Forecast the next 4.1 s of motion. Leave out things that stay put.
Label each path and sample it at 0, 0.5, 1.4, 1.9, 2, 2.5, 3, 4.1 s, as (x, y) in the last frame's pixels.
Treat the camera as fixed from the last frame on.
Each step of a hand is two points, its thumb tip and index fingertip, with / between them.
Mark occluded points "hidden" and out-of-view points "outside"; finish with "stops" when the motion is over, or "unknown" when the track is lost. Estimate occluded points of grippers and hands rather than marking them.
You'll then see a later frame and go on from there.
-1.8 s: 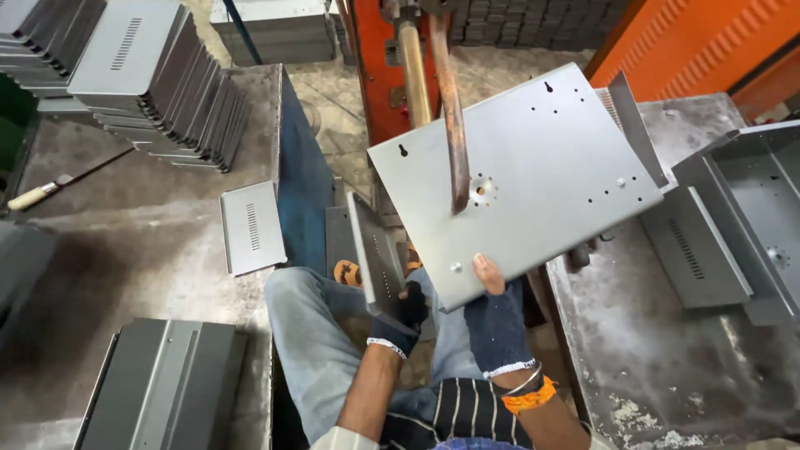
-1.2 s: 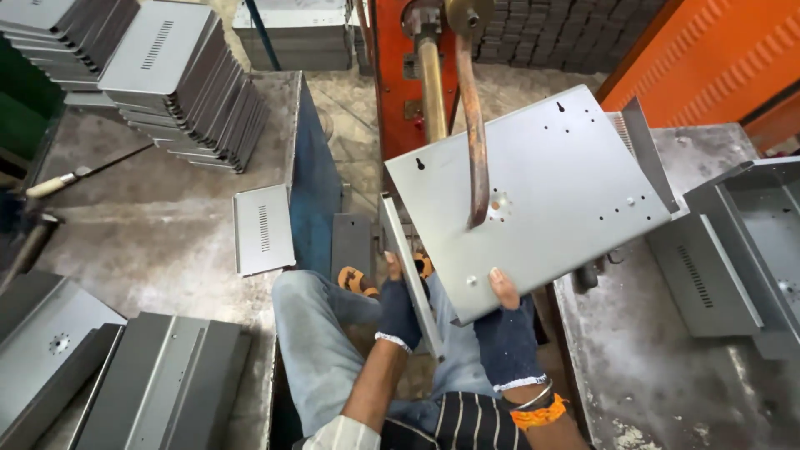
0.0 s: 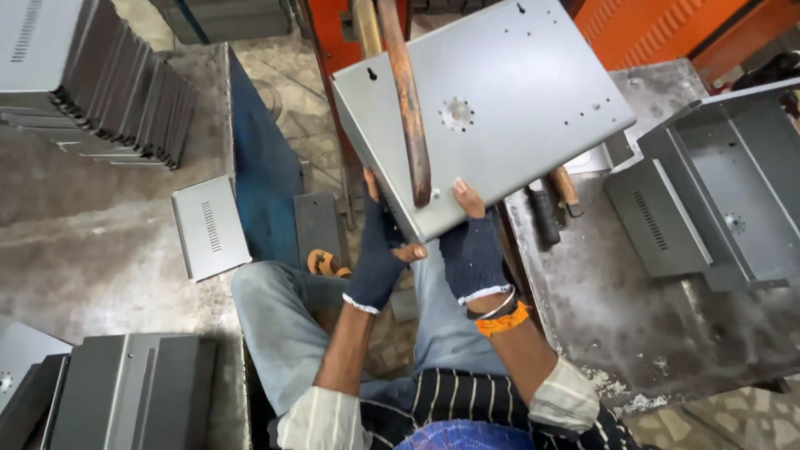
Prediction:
grey sheet-metal chassis: (481, 112) (475, 92) (472, 128) (461, 130) (469, 121) (465, 105) (479, 106) (421, 117)
grey vented end panel: (372, 169) (368, 138) (383, 217) (449, 235) (454, 228) (458, 215) (484, 211) (428, 234)
left hand: (433, 259)/(363, 172) (421, 218)/(358, 141) (351, 193)/(324, 173) (365, 207)/(376, 183) (372, 202)/(383, 184) (373, 204)/(381, 187) (403, 208)/(391, 174) (341, 234)/(334, 208)
right hand: (469, 200)/(458, 184) (456, 170)/(443, 162) (483, 214)/(475, 202) (533, 178)/(532, 131) (544, 169)/(533, 138) (545, 154)/(526, 148) (562, 135)/(527, 127) (509, 158)/(491, 155)

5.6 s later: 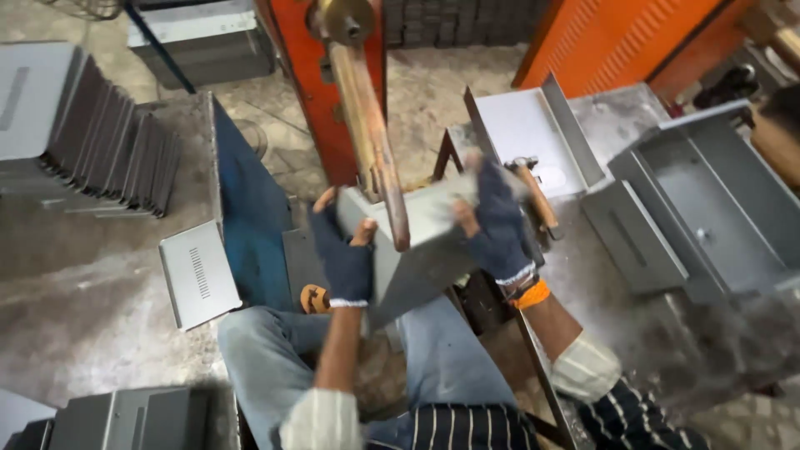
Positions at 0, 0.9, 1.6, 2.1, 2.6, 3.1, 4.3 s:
grey sheet-metal chassis: (431, 238) (505, 168) (499, 174) (489, 158) (513, 209) (413, 310) (283, 226)
grey vented end panel: (372, 256) (391, 238) (393, 247) (379, 227) (385, 272) (446, 293) (416, 232)
left hand: (358, 211)/(322, 194) (403, 245)/(377, 192) (396, 250)/(372, 199) (378, 209)/(364, 175) (307, 239)/(356, 208) (320, 272)/(330, 300) (354, 186)/(334, 204)
right hand: (465, 193)/(498, 156) (419, 170)/(448, 182) (428, 192)/(449, 196) (422, 177)/(435, 175) (422, 210)/(447, 225) (530, 222)/(503, 206) (411, 252)/(419, 187)

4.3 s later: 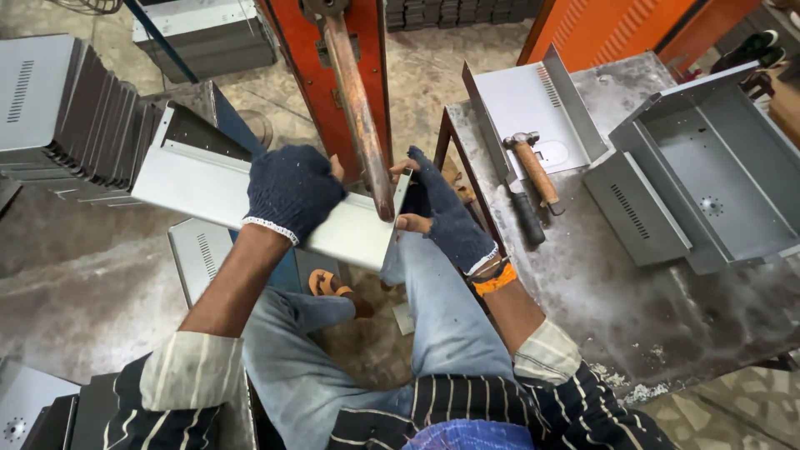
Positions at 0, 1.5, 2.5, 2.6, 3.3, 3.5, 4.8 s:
grey sheet-metal chassis: (269, 200) (256, 172) (258, 196) (262, 226) (341, 285) (343, 288) (426, 297)
grey vented end panel: (400, 206) (394, 176) (398, 207) (400, 242) (443, 236) (447, 240) (528, 250)
wooden-handled hammer: (534, 170) (534, 170) (534, 170) (534, 165) (503, 277) (496, 294) (515, 153)
left hand: (338, 161)/(320, 180) (346, 144)/(335, 150) (350, 184)/(336, 182) (353, 208)/(334, 219) (363, 222)/(358, 247) (365, 221)/(358, 245) (426, 231)/(415, 267)
right hand: (394, 225)/(402, 162) (406, 173)/(406, 137) (431, 161)/(417, 149) (480, 156)/(486, 138) (499, 274)/(493, 262) (495, 303)/(486, 289) (494, 184)/(483, 174)

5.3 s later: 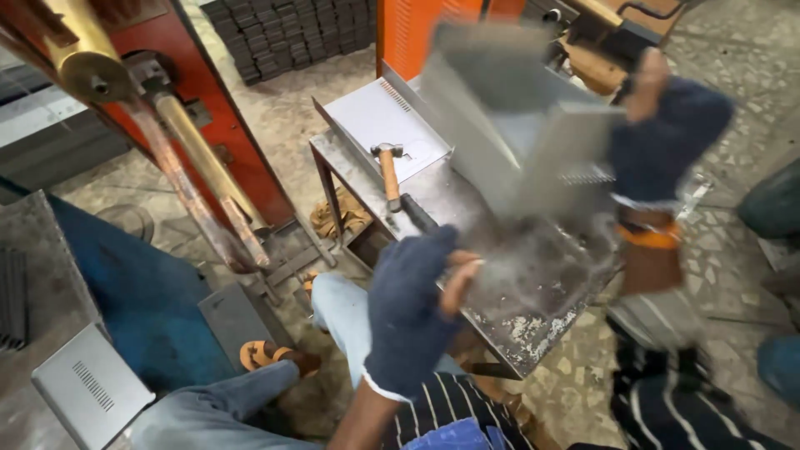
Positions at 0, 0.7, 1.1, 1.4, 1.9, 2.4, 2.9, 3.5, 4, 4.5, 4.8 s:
grey sheet-metal chassis: (525, 125) (443, 140) stops
grey vented end panel: (575, 169) (451, 146) stops
grey sheet-metal chassis: outside outside outside outside hidden (342, 144) (222, 226) (245, 226) (225, 227) (222, 244) (237, 245)
grey vented end panel: (91, 386) (91, 386) (91, 386) (91, 386) (91, 386) (91, 386) (91, 386) (35, 332) (161, 382) (199, 351) (201, 347)
left hand: (477, 272)/(468, 247) (309, 267)/(302, 272) outside outside outside (303, 283)/(302, 265) (161, 327)/(191, 330) (75, 337)/(69, 346) (201, 375)/(214, 354) (186, 351)/(221, 334) (163, 348)/(211, 323)
right hand: (651, 50)/(624, 101) (369, 224)/(367, 226) outside outside outside (334, 275)/(324, 291) (289, 334)/(281, 313) (292, 334)/(270, 307) (304, 345)/(272, 317) (305, 348)/(274, 324) (315, 343)/(287, 319)

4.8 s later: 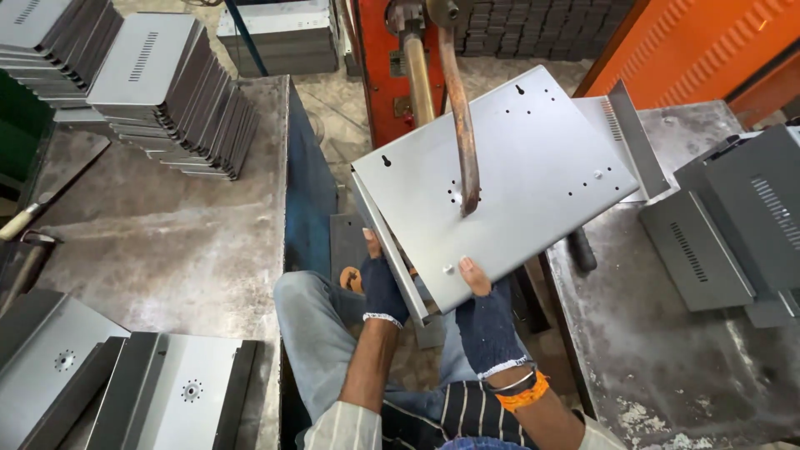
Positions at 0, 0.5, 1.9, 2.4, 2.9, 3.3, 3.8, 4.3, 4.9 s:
grey sheet-metal chassis: (494, 185) (483, 177) (510, 102) (509, 147) (511, 124) (505, 116) (506, 107) (497, 114) (453, 114)
grey vented end panel: (389, 250) (388, 237) (414, 165) (491, 236) (495, 216) (494, 213) (518, 197) (492, 212) (451, 220)
left hand: (366, 234)/(397, 236) (379, 233)/(402, 222) (462, 234)/(402, 164) (407, 207)/(412, 174) (423, 201)/(435, 190) (418, 204)/(422, 184) (436, 213)/(439, 172) (413, 218)/(408, 192) (358, 224)/(354, 210)
right hand: (465, 302)/(460, 268) (454, 283)/(456, 253) (476, 208)/(477, 179) (567, 195)/(544, 188) (578, 179)/(556, 173) (573, 180)/(551, 172) (591, 149)/(575, 147) (574, 160)/(570, 164) (515, 173)/(494, 171)

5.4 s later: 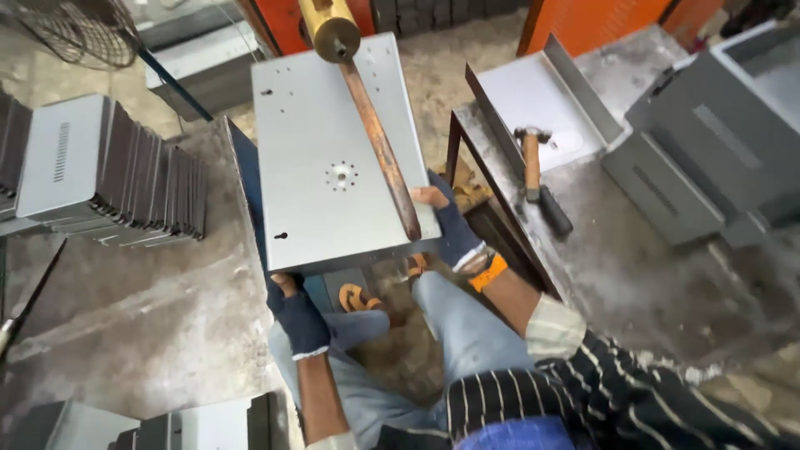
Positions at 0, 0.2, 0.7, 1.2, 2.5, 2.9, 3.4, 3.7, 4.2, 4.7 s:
grey sheet-metal chassis: (344, 156) (368, 138) (442, 226) (485, 134) (473, 155) (474, 233) (328, 281) (272, 225) (275, 223) (277, 218)
grey vented end panel: (356, 259) (375, 240) (382, 243) (385, 226) (391, 234) (386, 286) (437, 260) (419, 215) (420, 211) (417, 205)
left hand: (271, 272)/(282, 253) (300, 252)/(304, 239) (374, 208)/(344, 182) (399, 233)/(366, 186) (360, 205)/(360, 169) (300, 281)/(328, 250) (363, 223)/(345, 249) (348, 181)/(330, 198) stops
right hand: (423, 185)/(411, 185) (435, 211)/(439, 184) (400, 186)/(399, 173) (400, 168)/(426, 178) (426, 177)/(430, 176) (431, 213)/(453, 229) (472, 209)/(458, 186) (412, 242)/(421, 172) (409, 237)/(412, 178) (408, 236)/(416, 169)

